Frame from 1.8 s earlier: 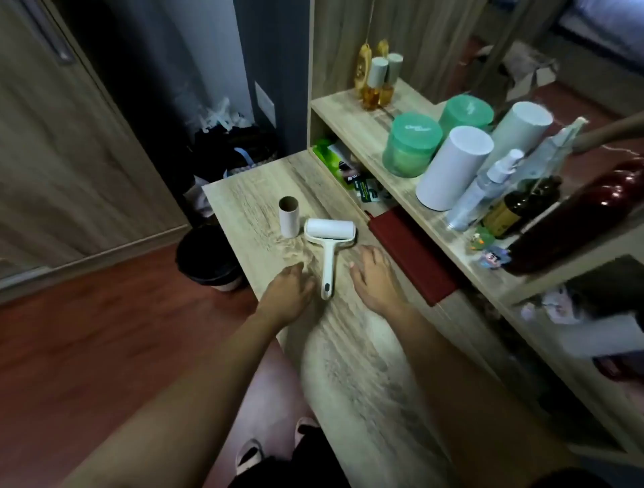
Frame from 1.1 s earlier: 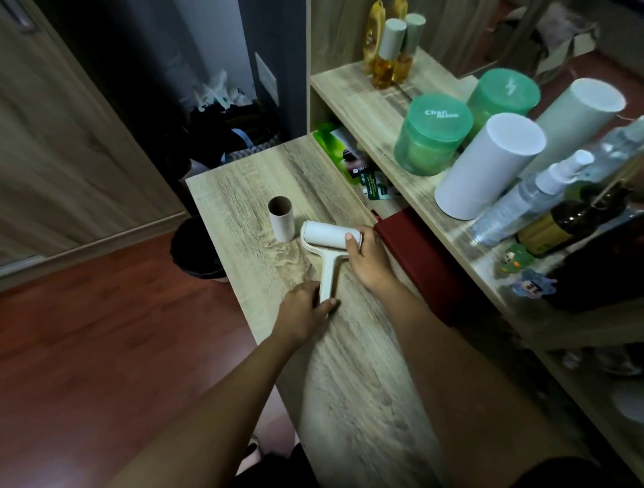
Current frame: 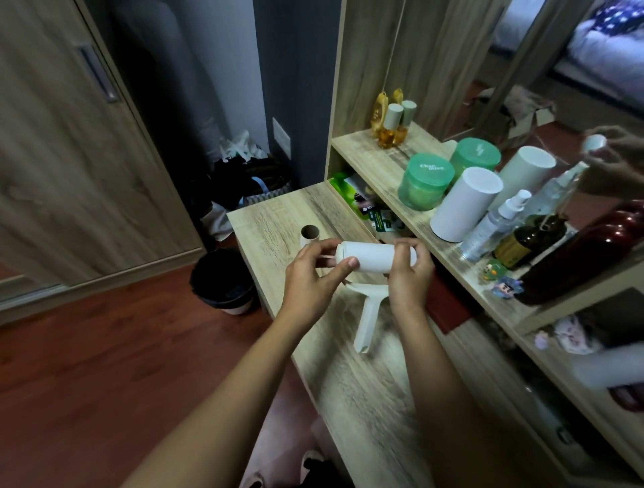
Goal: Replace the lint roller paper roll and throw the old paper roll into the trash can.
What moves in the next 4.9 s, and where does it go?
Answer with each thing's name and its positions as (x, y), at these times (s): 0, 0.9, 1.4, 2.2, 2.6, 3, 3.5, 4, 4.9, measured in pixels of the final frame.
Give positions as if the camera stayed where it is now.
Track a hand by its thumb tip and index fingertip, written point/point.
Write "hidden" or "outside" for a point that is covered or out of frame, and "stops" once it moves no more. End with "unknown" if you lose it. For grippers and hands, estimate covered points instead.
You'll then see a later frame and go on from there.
white lint roller handle: (373, 301) (372, 314) (362, 313) (355, 318) (352, 316) (351, 306) (372, 302) (377, 308) (385, 332)
old white paper roll: (372, 258) (369, 263) (363, 260) (360, 262) (353, 253) (334, 249) (337, 252) (339, 261) (335, 243)
left hand: (353, 258)/(342, 242) (355, 263)/(336, 251) (345, 250)/(342, 230) (340, 248)/(343, 231) (332, 240)/(328, 216) (308, 241)/(303, 217) (320, 246)/(326, 245) (325, 254)/(328, 253) (323, 241)/(324, 242)
right hand: (399, 246)/(393, 243) (400, 251)/(391, 249) (396, 246)/(388, 245) (392, 249)/(378, 246) (391, 239)/(375, 242) (374, 245)/(369, 220) (381, 235)/(368, 212) (385, 243)/(371, 226) (413, 292)/(409, 278)

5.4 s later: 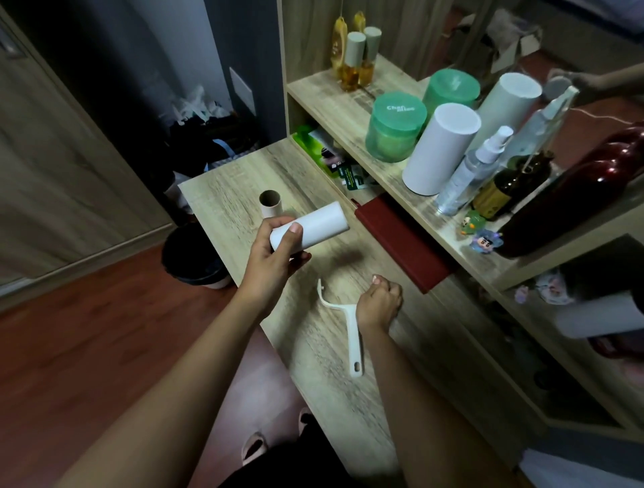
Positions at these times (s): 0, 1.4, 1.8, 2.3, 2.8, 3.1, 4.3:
old white paper roll: (310, 227) (270, 249) (253, 258) (293, 249) (323, 247) (346, 232) (216, 235)
round white end cap: hidden hidden hidden hidden (256, 248) (266, 254) (292, 268)
left hand: (296, 224)/(298, 223) (247, 243)/(253, 239) (230, 249)/(233, 247) (261, 249)/(268, 231) (264, 239)/(275, 233) (280, 256)/(289, 259) (120, 211)/(127, 207)
right hand: (377, 284)/(374, 281) (321, 259)/(314, 241) (318, 271)/(313, 247) (296, 272)/(291, 217) (324, 264)/(321, 229) (342, 249)/(348, 217) (159, 233)/(178, 208)

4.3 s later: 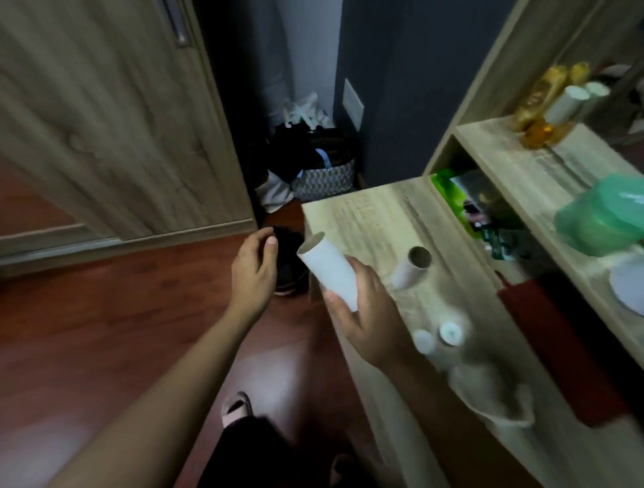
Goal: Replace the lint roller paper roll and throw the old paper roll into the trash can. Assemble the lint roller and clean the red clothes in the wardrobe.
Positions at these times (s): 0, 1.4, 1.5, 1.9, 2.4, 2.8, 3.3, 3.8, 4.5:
old white paper roll: (331, 270) (280, 276) stops
new white paper roll: (411, 268) (411, 268) (411, 268) (411, 268) (411, 268) (411, 268) (410, 265) (432, 264) (562, 320)
round white end cap: (424, 342) (424, 342) (424, 342) (424, 342) (424, 342) (424, 342) (425, 342) (417, 334) (577, 326)
left hand: (266, 236)/(268, 229) (247, 245)/(238, 242) (242, 239)/(232, 236) (210, 208)/(206, 208) (245, 267)/(239, 251) (373, 339)/(359, 309) (427, 358)/(420, 334) (425, 339)/(409, 329) (576, 354)/(586, 337)
right hand: (320, 285)/(334, 254) (268, 257)/(280, 248) (265, 253)/(277, 245) (236, 228)/(255, 216) (279, 311)/(303, 283) (450, 336)/(459, 311) (412, 293)/(429, 240) (434, 270)/(448, 248) (614, 328)/(539, 288)

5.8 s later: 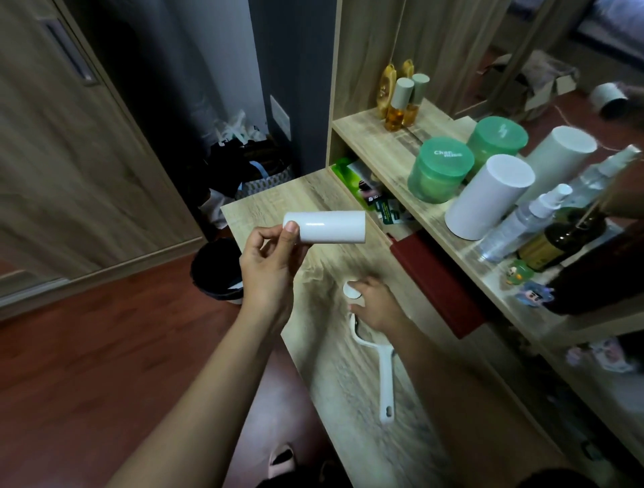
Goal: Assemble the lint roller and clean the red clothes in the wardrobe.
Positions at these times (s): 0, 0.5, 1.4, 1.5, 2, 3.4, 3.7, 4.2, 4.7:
white lint roller handle: (385, 356) (385, 356) (385, 356) (385, 356) (385, 356) (388, 307) (384, 300) (385, 303) (378, 305)
new white paper roll: (325, 227) (309, 236) (319, 247) (316, 252) (316, 259) (312, 267) (329, 273) (336, 275) (334, 270)
round white end cap: (352, 290) (352, 251) (359, 250) (353, 256) (342, 271) (326, 287) (330, 311) (333, 319) hidden
left hand: (290, 225)/(287, 235) (276, 233)/(273, 241) (285, 243)/(283, 253) (288, 243)/(287, 252) (305, 242)/(297, 245) (308, 256)/(305, 250) (325, 262)/(330, 245) (335, 266)/(343, 240) (361, 268)/(340, 230)
right hand: (350, 304)/(350, 282) (346, 267)/(354, 244) (351, 270)/(362, 227) (347, 273)/(357, 229) (339, 270)/(345, 244) (393, 275)/(384, 285) (387, 263)/(380, 267) (388, 263)/(382, 272) (383, 265)/(381, 266)

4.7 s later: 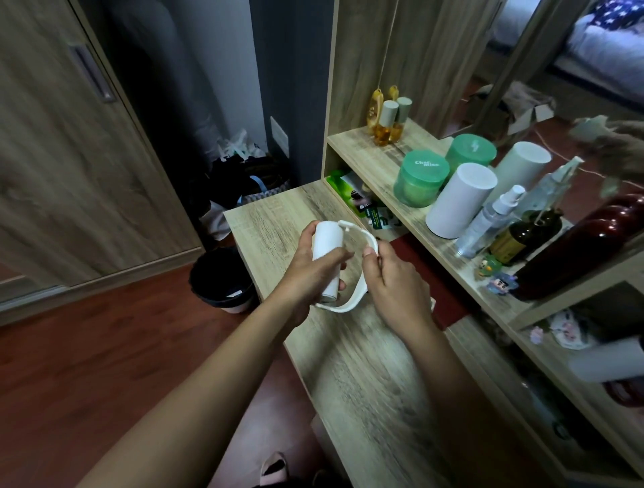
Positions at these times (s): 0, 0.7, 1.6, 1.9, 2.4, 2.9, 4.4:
white lint roller handle: (363, 282) (361, 289) (362, 269) (362, 279) (367, 277) (368, 282) (13, 116)
new white paper roll: (327, 259) (330, 258) (328, 242) (333, 248) (360, 234) (358, 233) (27, 88)
left hand: (349, 253)/(332, 222) (346, 278)/(338, 227) (349, 237)/(340, 226) (356, 245)/(350, 235) (354, 248)/(341, 216) (340, 225)/(325, 198) outside
right hand: (367, 248)/(367, 252) (372, 235)/(362, 248) (372, 242)/(362, 275) (371, 257)/(362, 299) (372, 269)/(357, 288) (375, 271)/(354, 286) (37, 122)/(39, 136)

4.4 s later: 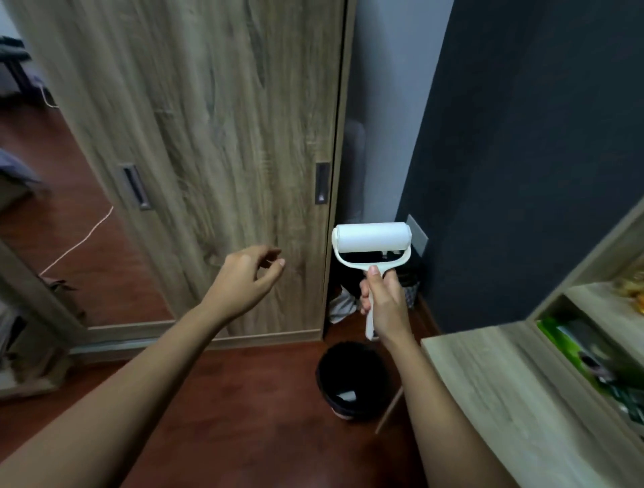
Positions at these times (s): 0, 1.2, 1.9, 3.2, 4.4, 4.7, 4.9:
white lint roller handle: (372, 270) (369, 164) (291, 152) (194, 147) (209, 116) (182, 98) (183, 161)
new white paper roll: (372, 237) (369, 146) (289, 134) (191, 127) (196, 101) (167, 79) (173, 149)
wooden sliding wardrobe door: (216, 171) (253, 134) (161, 134) (12, 125) (19, 58) stops
red polo shirt on a hanger: hidden hidden hidden (166, 91) (161, 78) stops
left hand: (282, 261)/(279, 252) (316, 195)/(310, 195) (236, 195)/(231, 197) (129, 196)/(123, 196) (94, 56)/(87, 61) (89, 56)/(87, 60) (88, 56)/(86, 59)
right hand: (368, 267)/(366, 279) (366, 164)/(362, 170) (287, 151)/(285, 156) (191, 145)/(191, 151) (205, 119)/(204, 122) (178, 105)/(182, 112) (182, 166)/(187, 170)

